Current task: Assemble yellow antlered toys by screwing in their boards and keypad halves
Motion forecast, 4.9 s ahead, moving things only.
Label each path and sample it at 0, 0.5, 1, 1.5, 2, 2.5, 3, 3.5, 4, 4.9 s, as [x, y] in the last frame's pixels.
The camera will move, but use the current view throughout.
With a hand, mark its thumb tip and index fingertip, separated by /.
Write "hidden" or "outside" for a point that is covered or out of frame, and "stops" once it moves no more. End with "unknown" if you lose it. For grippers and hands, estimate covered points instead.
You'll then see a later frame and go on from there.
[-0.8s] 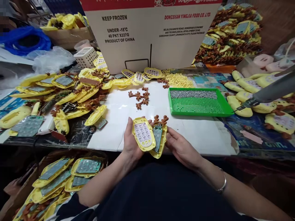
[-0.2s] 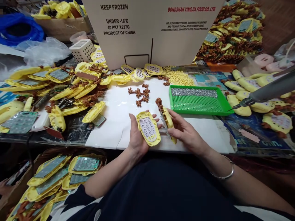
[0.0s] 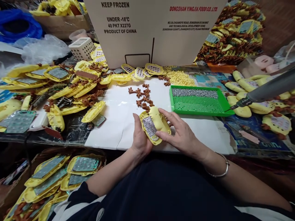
yellow toy back half with brown antlers: [159, 121] [154, 124] [152, 124] [163, 129] [169, 137] [159, 118] [156, 119] [156, 121] [156, 121] [165, 136]
left hand: [134, 113]/[156, 110] [136, 115]/[155, 112] [154, 118]/[156, 112] [159, 118]/[162, 118] [165, 126]/[168, 125] [147, 109]/[154, 107] [142, 104]/[155, 108] [151, 106]/[156, 110] [157, 109]/[155, 110] [172, 135]/[170, 119]
right hand: [155, 132]/[156, 108] [150, 134]/[151, 111] [150, 137]/[149, 116] [161, 123]/[163, 118] [168, 123]/[173, 128] [158, 135]/[163, 112] [156, 134]/[160, 114] [158, 136]/[159, 115] [160, 134]/[160, 119] [166, 122]/[161, 122]

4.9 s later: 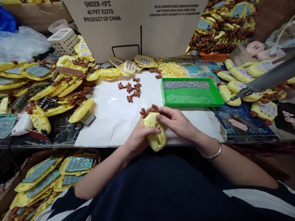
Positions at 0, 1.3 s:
yellow toy back half with brown antlers: [154, 130] [162, 152]
left hand: [160, 129]/[159, 113] [160, 145]/[159, 147]
right hand: [154, 116]/[152, 116] [163, 139]/[163, 143]

